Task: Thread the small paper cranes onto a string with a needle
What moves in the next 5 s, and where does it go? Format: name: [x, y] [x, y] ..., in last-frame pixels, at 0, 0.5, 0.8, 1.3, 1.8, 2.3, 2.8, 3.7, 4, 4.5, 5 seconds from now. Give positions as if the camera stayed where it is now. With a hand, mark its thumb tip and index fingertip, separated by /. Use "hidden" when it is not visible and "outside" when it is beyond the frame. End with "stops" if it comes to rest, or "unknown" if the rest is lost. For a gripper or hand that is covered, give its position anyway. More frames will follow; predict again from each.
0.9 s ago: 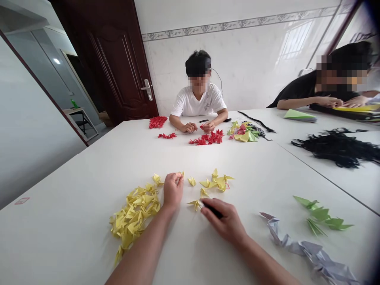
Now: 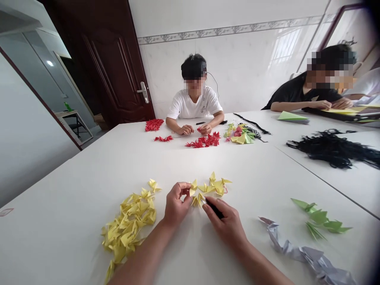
black thread snips: [213, 207] [216, 205] [218, 203] [212, 203] [215, 200] [217, 200] [213, 204] [208, 212] [203, 215] [216, 205] [220, 196]
yellow paper crane: [193, 188] [200, 193] [192, 187] [189, 187] [189, 187] hidden hidden hidden hidden hidden hidden
yellow paper crane: [154, 186] [154, 186] [154, 186] [154, 183] [185, 175] [202, 195] [201, 197] [192, 195] [192, 195] hidden hidden
yellow paper crane: hidden hidden hidden hidden hidden [156, 184] [156, 184] [156, 183] [161, 179] [202, 191] [202, 196]
left hand: [191, 193]/[191, 186] [193, 193]/[193, 184] [180, 187]/[183, 178] [156, 185]/[158, 185] [178, 182]/[178, 180] [191, 196]/[198, 198] [190, 198]/[197, 198] [152, 189]/[159, 182] [163, 182]/[166, 181] [200, 192]/[200, 186] [202, 199]/[203, 196]
right hand: [205, 204]/[202, 198] [206, 202]/[204, 197] [206, 202]/[205, 198] [206, 201]/[203, 199] [207, 200]/[204, 197] [210, 199]/[206, 195] [206, 203]/[203, 201] [200, 213]/[196, 207] [197, 216]/[192, 210] [207, 203]/[203, 197] [216, 196]/[214, 192]

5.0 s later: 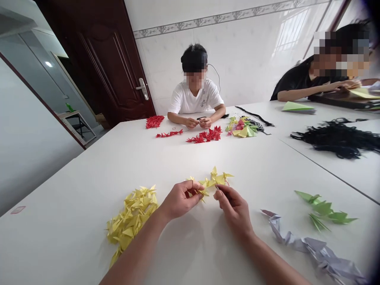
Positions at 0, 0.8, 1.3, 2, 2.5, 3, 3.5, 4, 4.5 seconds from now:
black thread snips: [221, 192] [229, 195] [227, 195] [208, 213] [208, 217] [205, 210] [205, 210] [198, 220] [210, 212]
yellow paper crane: [203, 192] [192, 206] [185, 214] stops
yellow paper crane: hidden hidden hidden [190, 180] [177, 184] [178, 188] stops
left hand: [203, 195]/[205, 192] [178, 189]/[184, 181] [157, 188]/[160, 190] [193, 186]/[193, 176] [180, 182]/[184, 177] [167, 197]/[174, 178] [181, 197]/[183, 174] [150, 192]/[154, 182] [177, 178]/[177, 172]
right hand: [217, 192]/[215, 187] [215, 194]/[217, 197] [214, 193]/[215, 197] [200, 214]/[194, 207] [198, 209]/[194, 207] [195, 209]/[192, 212] [196, 210]/[192, 214] [193, 219]/[185, 214] [198, 206]/[194, 207]

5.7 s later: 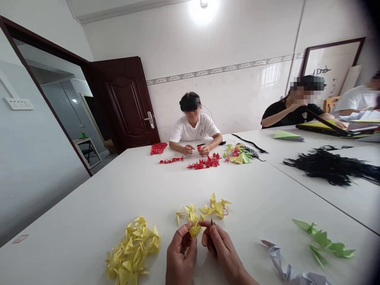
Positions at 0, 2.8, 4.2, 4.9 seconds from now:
black thread snips: [213, 226] [200, 237] [206, 236] [203, 236]
yellow paper crane: [195, 229] [191, 227] [187, 231] [190, 227]
left hand: [196, 237]/[192, 224] [189, 229]/[187, 221] [184, 228]/[184, 214] [189, 230]/[185, 213]
right hand: [210, 223]/[198, 226] [203, 230]/[195, 237] [202, 230]/[202, 247] [201, 231]/[201, 246]

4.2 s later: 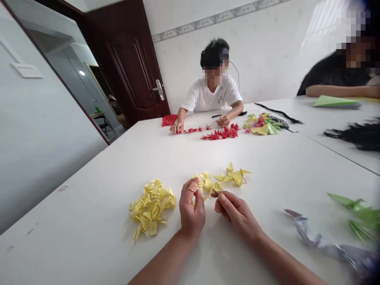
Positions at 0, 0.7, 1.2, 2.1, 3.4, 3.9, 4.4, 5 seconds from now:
black thread snips: [221, 198] [218, 198] [220, 200] [227, 206] [242, 201] [282, 208] [264, 196] [268, 225]
yellow paper crane: [200, 192] [203, 190] [203, 190] [199, 206] hidden hidden hidden hidden
yellow paper crane: hidden hidden hidden hidden [215, 193] [229, 189] [219, 201] [222, 196]
left hand: [197, 189]/[198, 177] [202, 192]/[197, 177] [204, 192]/[200, 178] [163, 195]/[170, 191] [224, 183]/[220, 168] [224, 199]/[228, 176] [215, 210]/[210, 173] [213, 194]/[220, 182]
right hand: [218, 192]/[216, 207] [217, 193]/[215, 206] [217, 198]/[211, 201] [222, 194]/[216, 202] [219, 198]/[226, 196] [238, 197]/[234, 191] [256, 204]/[241, 184] [254, 228]/[238, 199]

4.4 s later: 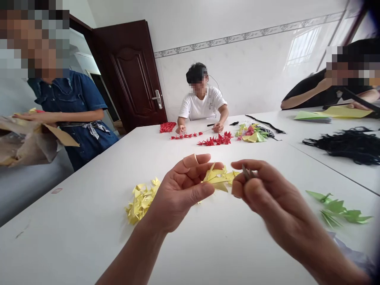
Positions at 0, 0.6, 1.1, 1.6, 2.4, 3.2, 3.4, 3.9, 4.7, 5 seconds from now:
black thread snips: [248, 175] [249, 192] [247, 192] [249, 193] [250, 195] [254, 193] [249, 190] [231, 191] [222, 200] [223, 200]
yellow paper crane: [216, 178] [218, 175] [220, 179] [221, 180] [224, 181] [223, 178] [222, 178] [193, 178] hidden hidden
left hand: [213, 184]/[209, 159] [211, 174]/[216, 166] [218, 177]/[221, 171] [221, 180]/[219, 171] [224, 180]/[224, 172] [221, 179]/[222, 172] [220, 178]/[222, 171] [196, 183]/[194, 175] [167, 177]/[169, 171] [164, 179]/[168, 178]
right hand: [242, 179]/[232, 170] [241, 196]/[229, 176] [239, 194]/[230, 179] [243, 195]/[232, 179] [245, 196]/[232, 185] [244, 192]/[234, 182] [240, 190]/[231, 181] [227, 188]/[225, 190] [220, 200]/[219, 200] [219, 200]/[218, 200]

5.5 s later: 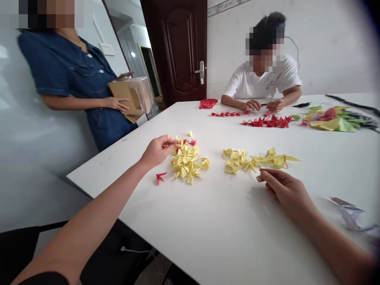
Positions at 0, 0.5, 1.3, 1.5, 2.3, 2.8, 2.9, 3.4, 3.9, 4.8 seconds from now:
black thread snips: [264, 173] [264, 172] [291, 174] [293, 175] [282, 179] [274, 181] [274, 181] [274, 180] [265, 184] [270, 180]
red paper crane: [160, 177] [165, 170] [171, 163] stops
yellow paper crane: hidden hidden [266, 168] [264, 168] [256, 163] [260, 168] [259, 168] [260, 166] [242, 157] hidden
left hand: [175, 145]/[178, 144] [166, 171]/[166, 170] [255, 169]/[259, 169] [259, 175]/[262, 164] [253, 165]/[250, 162] [259, 170]/[255, 167] [258, 171]/[255, 168] [259, 171]/[255, 168] [240, 157]/[237, 153] [252, 170]/[252, 166]
right hand: [260, 172]/[258, 174] [260, 172]/[257, 174] [271, 167]/[271, 175] [273, 169]/[272, 173] [271, 174]/[266, 171] [264, 175]/[259, 179] [265, 175]/[259, 179] [265, 175]/[258, 178] [253, 182]/[254, 183] [260, 178]/[256, 174]

